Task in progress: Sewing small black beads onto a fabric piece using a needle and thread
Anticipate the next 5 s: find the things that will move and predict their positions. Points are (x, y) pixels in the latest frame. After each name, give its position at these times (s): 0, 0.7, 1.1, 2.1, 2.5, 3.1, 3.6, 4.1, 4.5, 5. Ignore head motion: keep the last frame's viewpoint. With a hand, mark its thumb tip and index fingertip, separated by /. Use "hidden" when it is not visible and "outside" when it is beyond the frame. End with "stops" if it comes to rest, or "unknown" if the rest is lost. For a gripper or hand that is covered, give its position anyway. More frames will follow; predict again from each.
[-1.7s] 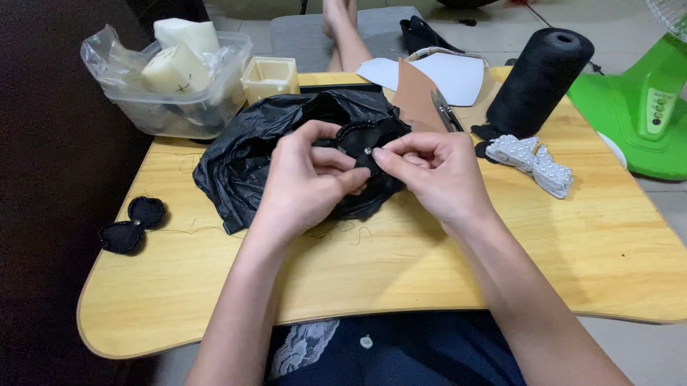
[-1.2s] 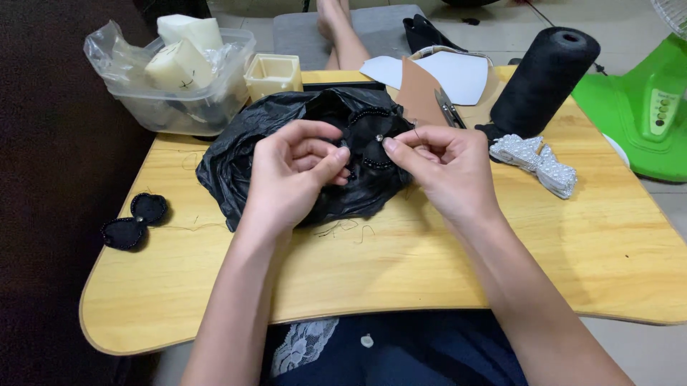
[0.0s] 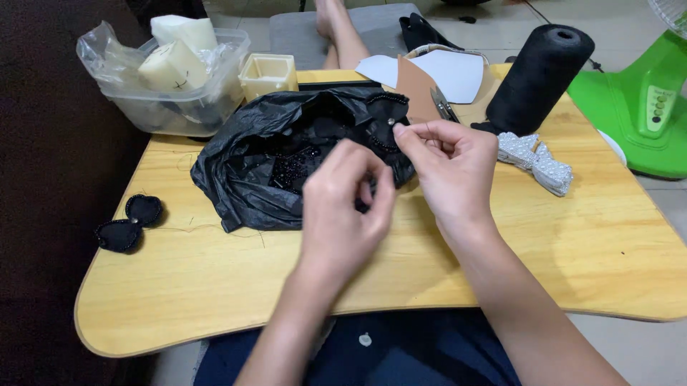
black beaded fabric bow: (389, 122) (355, 134) (291, 146) (354, 151) (301, 147) (272, 136) (267, 126) (310, 115) (406, 138) (446, 161)
threaded sewing needle: hidden (406, 108) (465, 91) (373, 145) (420, 101) (425, 98) (413, 111) hidden hidden hidden
left hand: (383, 171)/(383, 186) (347, 148)/(342, 142) (278, 159)/(276, 151) (367, 171)/(366, 178) (311, 160)/(304, 161) (274, 150)/(266, 140) (264, 142)/(254, 134) (306, 129)/(296, 117) (420, 161)/(409, 158) (270, 159)/(270, 158)
right hand: (396, 133)/(401, 136) (409, 115)/(403, 112) (464, 94)/(450, 100) (370, 157)/(368, 160) (417, 108)/(399, 110) (419, 110)/(400, 114) (412, 120)/(396, 127) (455, 112)/(434, 112) (442, 125)/(428, 124) (377, 162)/(366, 158)

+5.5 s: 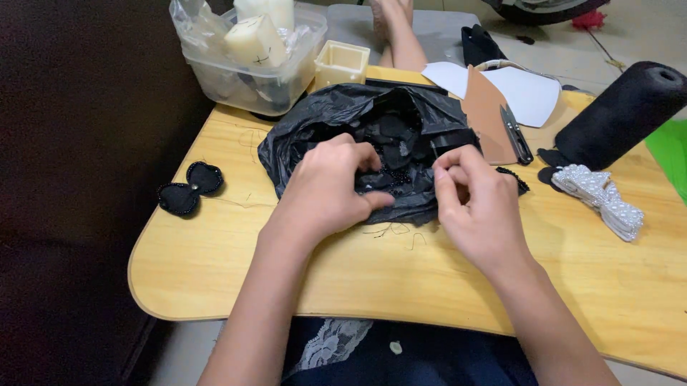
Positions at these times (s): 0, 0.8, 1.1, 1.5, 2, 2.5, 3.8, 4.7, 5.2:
threaded sewing needle: (436, 155) (427, 164) (427, 165) (426, 164) (425, 164) (428, 154) (420, 164) (422, 154) (414, 163)
left hand: (383, 202)/(372, 174) (394, 179)/(389, 177) (377, 167)/(369, 170) (379, 167)/(375, 168) (391, 167)/(386, 164) (405, 156)/(393, 146) (408, 151)/(400, 144) (392, 155)/(383, 139) (399, 157)/(390, 143)
right hand: (443, 176)/(436, 173) (437, 185)/(424, 173) (441, 184)/(424, 173) (439, 185)/(424, 177) (438, 182)/(422, 175) (439, 171)/(421, 169) (433, 176)/(417, 177) (438, 168)/(423, 162) (429, 173)/(418, 182)

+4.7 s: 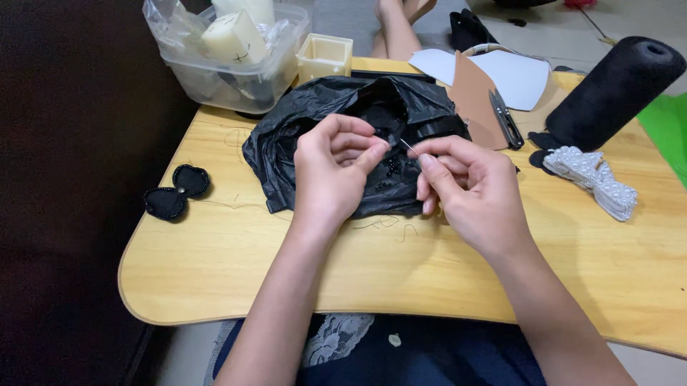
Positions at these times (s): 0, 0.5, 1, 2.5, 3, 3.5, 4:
threaded sewing needle: (408, 146) (401, 155) (404, 157) (418, 149) (420, 147) (427, 140) (424, 145)
small black bead: (388, 144) (391, 147) (400, 152) hidden hidden hidden hidden
left hand: (379, 148)/(369, 133) (386, 151)/(377, 137) (400, 163)/(381, 137) (379, 163)/(381, 165) (382, 141)/(370, 122) (356, 136)/(353, 125) (385, 170)/(374, 173)
right hand: (426, 159)/(409, 155) (416, 165)/(405, 175) (413, 170)/(407, 152) (429, 165)/(419, 171) (430, 153)/(418, 155) (440, 156)/(427, 159) (436, 159)/(424, 163)

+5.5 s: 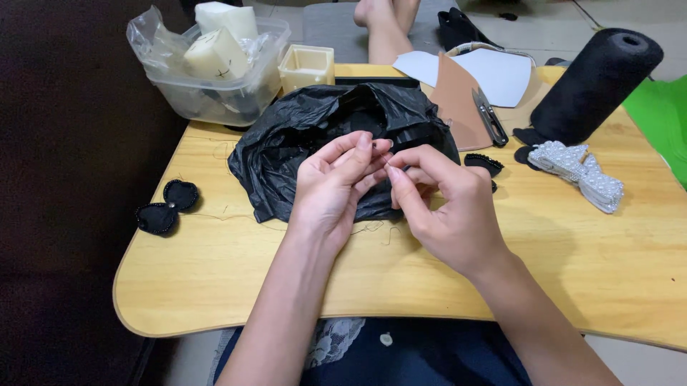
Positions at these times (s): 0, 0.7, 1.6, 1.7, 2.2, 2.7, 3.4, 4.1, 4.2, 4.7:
threaded sewing needle: (383, 161) (386, 159) (410, 137) (409, 137) (406, 145) (407, 146) (412, 146) (379, 165) stops
left hand: (364, 135)/(368, 136) (379, 140)/(377, 133) (331, 175)/(332, 170) (342, 179)/(340, 174) (368, 187)/(364, 189) (355, 193)/(359, 167) (351, 144)/(337, 138) (366, 148)/(359, 141) stops
right hand: (395, 169)/(383, 174) (398, 165)/(388, 170) (416, 151)/(400, 159) (414, 152)/(399, 161) (414, 158)/(397, 165) (414, 159)/(398, 165) (416, 157)/(401, 167) (393, 170)/(374, 178) stops

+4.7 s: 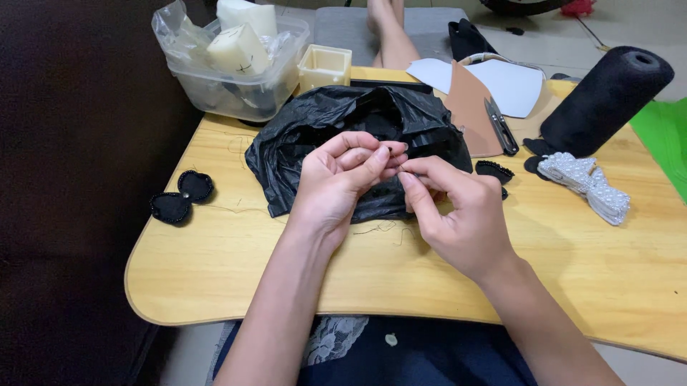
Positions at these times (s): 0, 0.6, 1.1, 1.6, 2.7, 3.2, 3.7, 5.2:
threaded sewing needle: (396, 164) (403, 162) (436, 143) (435, 141) (434, 145) (424, 152) (412, 158) (433, 147)
small black bead: hidden hidden hidden hidden hidden (417, 146) (402, 146) hidden
left hand: (384, 148)/(376, 144) (396, 158)/(385, 148) (358, 165)/(353, 157) (359, 186)/(347, 161) (359, 170)/(355, 153) (411, 150)/(390, 136) (400, 147)/(388, 134) (353, 157)/(370, 151)
right hand: (409, 172)/(393, 178) (412, 170)/(398, 175) (442, 154)/(429, 152) (439, 158)/(430, 160) (439, 161)/(429, 160) (431, 164)/(418, 165) (425, 166)/(409, 167) (441, 161)/(426, 163)

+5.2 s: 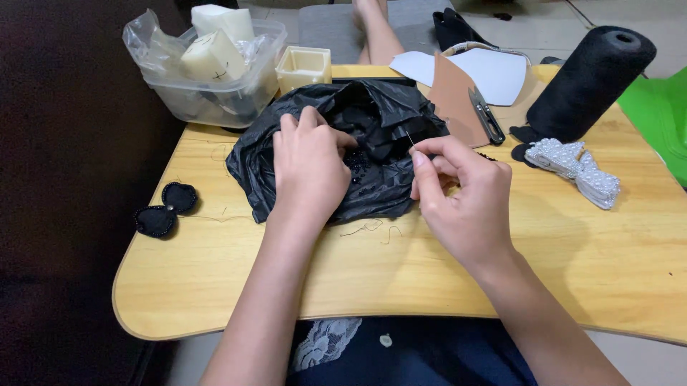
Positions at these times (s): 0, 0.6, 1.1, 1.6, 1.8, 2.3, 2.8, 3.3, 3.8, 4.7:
threaded sewing needle: (410, 139) (409, 139) (408, 142) (408, 141) (408, 142) (395, 148) (374, 169) (374, 168) (385, 168) hidden
small black bead: hidden hidden hidden hidden hidden hidden (368, 159) (367, 158) (383, 164) (398, 152)
left hand: (336, 154)/(353, 148) (336, 166)/(371, 136) (364, 161)/(366, 156) (364, 164)/(361, 159) (361, 146)/(356, 150) (364, 155)/(346, 139) (362, 162)/(356, 150) (362, 162)/(356, 150) (380, 171)/(367, 154) (401, 166)/(396, 152)
right hand: (420, 154)/(405, 156) (419, 157)/(405, 155) (417, 156)/(404, 158) (418, 157)/(404, 158) (417, 157)/(403, 159) (407, 162)/(392, 162) (394, 180)/(380, 182) (394, 180)/(377, 182) (394, 175)/(380, 177) (406, 165)/(393, 162)

